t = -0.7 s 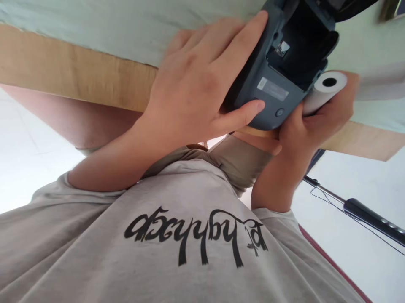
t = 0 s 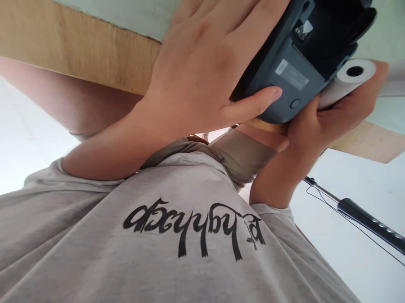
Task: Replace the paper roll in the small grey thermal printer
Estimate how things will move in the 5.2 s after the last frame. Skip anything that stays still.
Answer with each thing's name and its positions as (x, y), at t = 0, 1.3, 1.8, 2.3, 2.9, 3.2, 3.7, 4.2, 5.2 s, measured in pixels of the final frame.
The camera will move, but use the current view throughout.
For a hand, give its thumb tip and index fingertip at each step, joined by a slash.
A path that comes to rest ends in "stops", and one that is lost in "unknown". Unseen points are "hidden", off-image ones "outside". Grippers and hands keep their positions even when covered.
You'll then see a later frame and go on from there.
small grey thermal printer: (307, 56) (307, 56) (307, 56) (307, 56) (307, 56) (307, 56) (307, 56) (307, 56) (292, 53)
thick white paper roll with small core: (346, 82) hidden hidden hidden (384, 65) (403, 22) outside stops
thin white paper roll with wide black core: outside outside outside outside outside outside (397, 74) (331, 119) outside
left hand: (269, 104)/outside (262, 83)/(265, 13) unknown

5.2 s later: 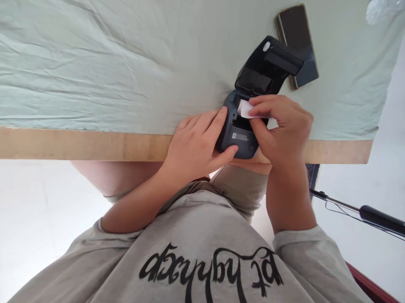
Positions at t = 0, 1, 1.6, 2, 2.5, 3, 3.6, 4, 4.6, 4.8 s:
small grey thermal printer: (240, 126) (252, 124) (247, 124) stops
thin white paper roll with wide black core: (247, 109) (244, 139) stops
left hand: (235, 148)/(225, 112) (231, 154)/(233, 136) (230, 153)/(239, 125) (231, 154)/(240, 125) (230, 153)/(239, 126) (229, 153)/(238, 126) (228, 152)/(237, 126) (238, 163)/(230, 108) (239, 162)/(230, 105) (237, 161)/(230, 105)
right hand: (254, 116)/(247, 119) (286, 108)/(304, 72) (268, 121)/(275, 153) (261, 122)/(273, 151) (252, 124)/(271, 146) (258, 130)/(264, 148) (263, 132)/(265, 151) (266, 128)/(271, 148) (277, 118)/(272, 143) (277, 117)/(271, 143)

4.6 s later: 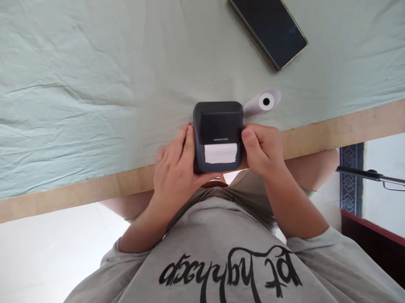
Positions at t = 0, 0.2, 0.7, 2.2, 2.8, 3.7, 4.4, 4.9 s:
thick white paper roll with small core: (259, 104) (259, 104) (259, 104) (259, 104) (259, 104) (269, 103) (218, 119) (219, 137)
thin white paper roll with wide black core: (221, 153) (221, 153) (221, 153) (386, 111) (304, 91) (309, 98) stops
left hand: (226, 175)/(197, 122) (225, 174)/(197, 121) (223, 168)/(200, 123) (215, 166)/(195, 127) (213, 162)/(194, 125) (214, 164)/(195, 125) (213, 166)/(194, 126) (215, 168)/(216, 141)
right hand: (243, 129)/(259, 148) (243, 127)/(258, 148) (242, 133)/(255, 146) (373, 95)/(314, 79) (288, 104)/(309, 80) (259, 110)/(280, 83) (227, 125)/(220, 126) (225, 161)/(222, 159)

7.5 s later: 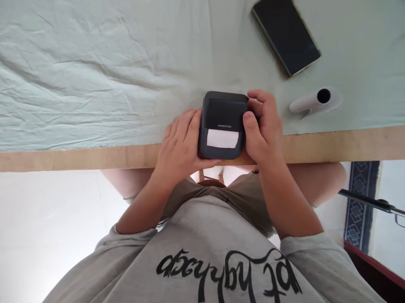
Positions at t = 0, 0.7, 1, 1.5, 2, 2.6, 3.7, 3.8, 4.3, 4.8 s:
left hand: (224, 160)/(206, 110) (226, 160)/(198, 107) (227, 158)/(199, 106) (229, 160)/(198, 106) (230, 159)/(205, 108) (229, 162)/(208, 111) (223, 158)/(207, 112) (222, 158)/(207, 113) (217, 147)/(204, 112) (217, 146)/(204, 115)
right hand: (245, 115)/(243, 95) (243, 116)/(240, 95) (243, 118)/(239, 95) (243, 120)/(240, 97) (243, 121)/(241, 101) (243, 123)/(243, 100) (237, 123)/(246, 93) (233, 126)/(246, 93) (230, 128)/(243, 97) (236, 109)/(238, 99)

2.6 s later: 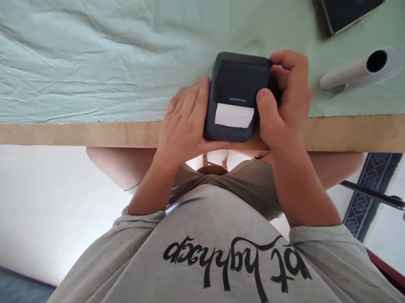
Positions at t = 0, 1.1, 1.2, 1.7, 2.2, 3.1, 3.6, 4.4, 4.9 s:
thick white paper roll with small core: (234, 116) (234, 116) (234, 116) (234, 116) (234, 116) (324, 84) (294, 79) (295, 83) (295, 83)
left hand: (237, 145)/(217, 81) (230, 140)/(215, 82) (229, 140)/(215, 84) (225, 127)/(212, 82) (225, 125)/(212, 86) (204, 129)/(213, 87) (206, 127)/(214, 88) (210, 127)/(215, 88) (212, 126)/(215, 87)
right hand: (259, 96)/(263, 64) (253, 95)/(269, 53) (247, 100)/(270, 53) (243, 103)/(265, 59) (255, 74)/(259, 60) (293, 86)/(309, 80) (289, 94)/(323, 58) (330, 85)/(382, 51) (333, 87)/(372, 65)

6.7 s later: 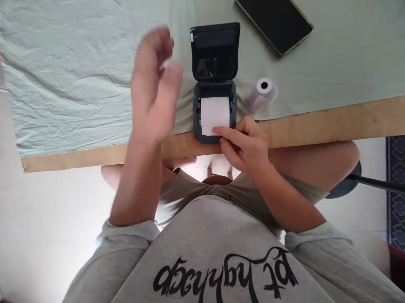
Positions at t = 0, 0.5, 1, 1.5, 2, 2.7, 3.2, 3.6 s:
small grey thermal printer: (215, 109) (215, 110) (214, 110) (215, 132) (215, 132) (214, 113) (220, 111) (220, 99)
thin white paper roll with wide black core: (215, 114) (215, 115) (215, 125) stops
right hand: (223, 137)/(212, 132) (224, 137)/(212, 132) (225, 136)/(212, 132) (223, 136)/(210, 131) (222, 136)/(210, 132) (224, 139)/(218, 131) (223, 126)/(233, 134) (220, 127)/(235, 136)

